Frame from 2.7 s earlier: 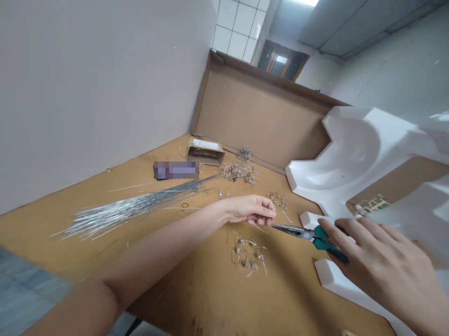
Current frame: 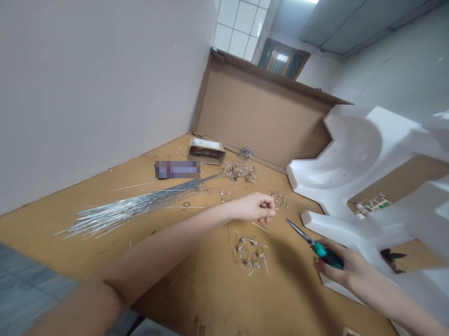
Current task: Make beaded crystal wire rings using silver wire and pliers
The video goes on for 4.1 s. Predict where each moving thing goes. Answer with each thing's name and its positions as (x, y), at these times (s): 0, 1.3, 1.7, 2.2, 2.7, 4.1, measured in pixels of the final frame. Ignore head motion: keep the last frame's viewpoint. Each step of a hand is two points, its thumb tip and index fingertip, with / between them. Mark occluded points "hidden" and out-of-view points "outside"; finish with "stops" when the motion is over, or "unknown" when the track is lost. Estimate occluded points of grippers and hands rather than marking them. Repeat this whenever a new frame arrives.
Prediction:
green-handled needle-nose pliers: (318, 248) (305, 254) stops
short silver wire piece: (274, 214) (260, 227) hidden hidden hidden hidden
left hand: (276, 215)/(272, 217) (255, 224)/(251, 224) (249, 234)/(245, 239) (248, 234)/(245, 240) (253, 233)/(254, 231) (252, 235)/(255, 238)
right hand: (314, 262)/(314, 259) (271, 229)/(268, 231) (271, 234)/(268, 236) (261, 246)/(255, 246) (262, 242)/(258, 247) (258, 248)/(256, 249)

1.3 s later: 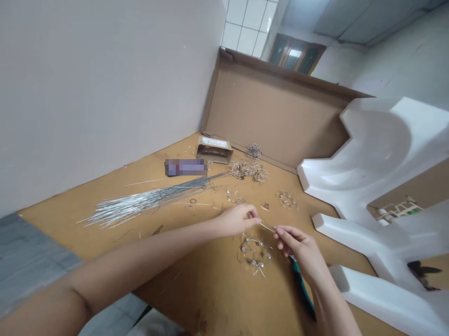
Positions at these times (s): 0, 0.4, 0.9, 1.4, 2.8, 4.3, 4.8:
left hand: (261, 223)/(257, 223) (254, 234)/(250, 238) (254, 234)/(250, 240) (258, 232)/(260, 230) (258, 235)/(260, 238) (253, 247)/(253, 250) (253, 247)/(251, 249)
right hand: (278, 230)/(275, 232) (277, 235)/(275, 237) (267, 246)/(261, 246) (268, 243)/(264, 247) (264, 249)/(262, 250) (268, 253)/(259, 246) (265, 249)/(262, 250)

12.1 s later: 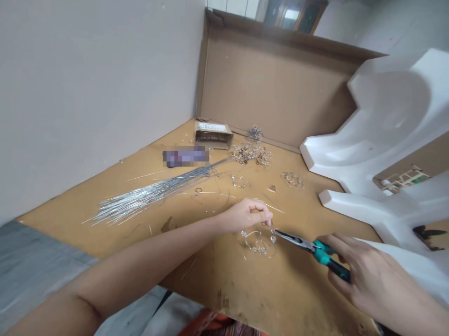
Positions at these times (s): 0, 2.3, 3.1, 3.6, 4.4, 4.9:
green-handled needle-nose pliers: (320, 250) hidden (310, 245) (310, 244) (314, 249) (308, 245)
beaded crystal wire ring: (257, 242) (270, 230) (272, 234) (272, 234) (272, 233) (273, 229)
left hand: (275, 216)/(271, 228) (271, 219)/(270, 220) (273, 217)/(270, 224) (275, 215)/(270, 225) (275, 212)/(271, 221) (268, 207)/(268, 213)

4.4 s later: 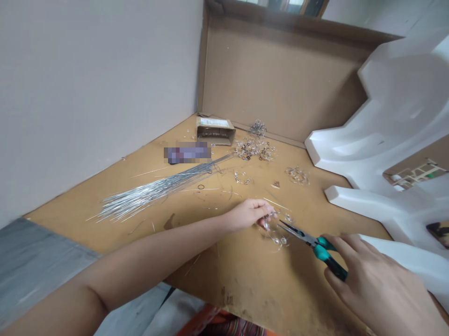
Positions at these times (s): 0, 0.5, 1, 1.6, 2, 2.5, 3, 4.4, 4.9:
green-handled needle-nose pliers: (321, 247) (313, 243) (335, 239) stops
beaded crystal wire ring: (276, 231) (278, 226) (278, 222) (276, 224) (277, 220) (278, 223) (279, 232) (273, 228) (277, 235)
left hand: (279, 209)/(276, 218) (273, 203)/(272, 210) (273, 202)/(272, 210) (273, 207)/(271, 206) (270, 213)/(267, 209) (267, 219)/(275, 207) (274, 225)/(267, 224) (262, 222)/(260, 224) (265, 228)/(265, 230)
right hand: (329, 262)/(326, 246) (313, 246)/(316, 243) (296, 222)/(287, 212) (286, 219)/(280, 217) (290, 216)/(281, 213) (290, 218)/(281, 216) (287, 220)/(276, 220) (285, 223)/(278, 210) (285, 220)/(285, 225)

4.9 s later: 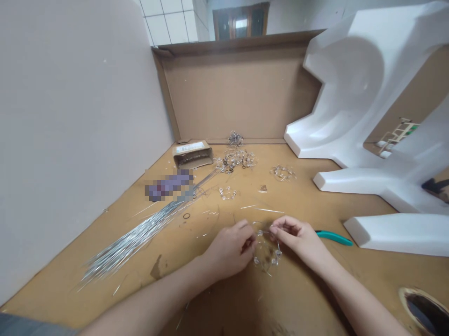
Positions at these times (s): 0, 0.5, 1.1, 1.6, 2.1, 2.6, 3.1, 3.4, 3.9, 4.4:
beaded crystal wire ring: (267, 248) (267, 248) (272, 253) (268, 251) (269, 252) (267, 251) (266, 251) (264, 246) (262, 242) (260, 242)
left hand: (253, 243)/(254, 246) (253, 244)/(253, 247) (253, 246)/(255, 248) (244, 245)/(253, 244) (245, 247)/(254, 248) (252, 244)/(255, 246) (254, 240)/(255, 240) (251, 237)/(253, 238) (248, 234)/(250, 235) (247, 233)/(249, 234)
right hand: (270, 229)/(274, 233) (273, 222)/(273, 231) (274, 223)/(286, 239) (274, 227)/(276, 232) (270, 229)/(277, 242) (270, 229)/(269, 238) (268, 231)/(268, 240) (271, 226)/(278, 242) (273, 227)/(270, 225) (275, 234)/(268, 222)

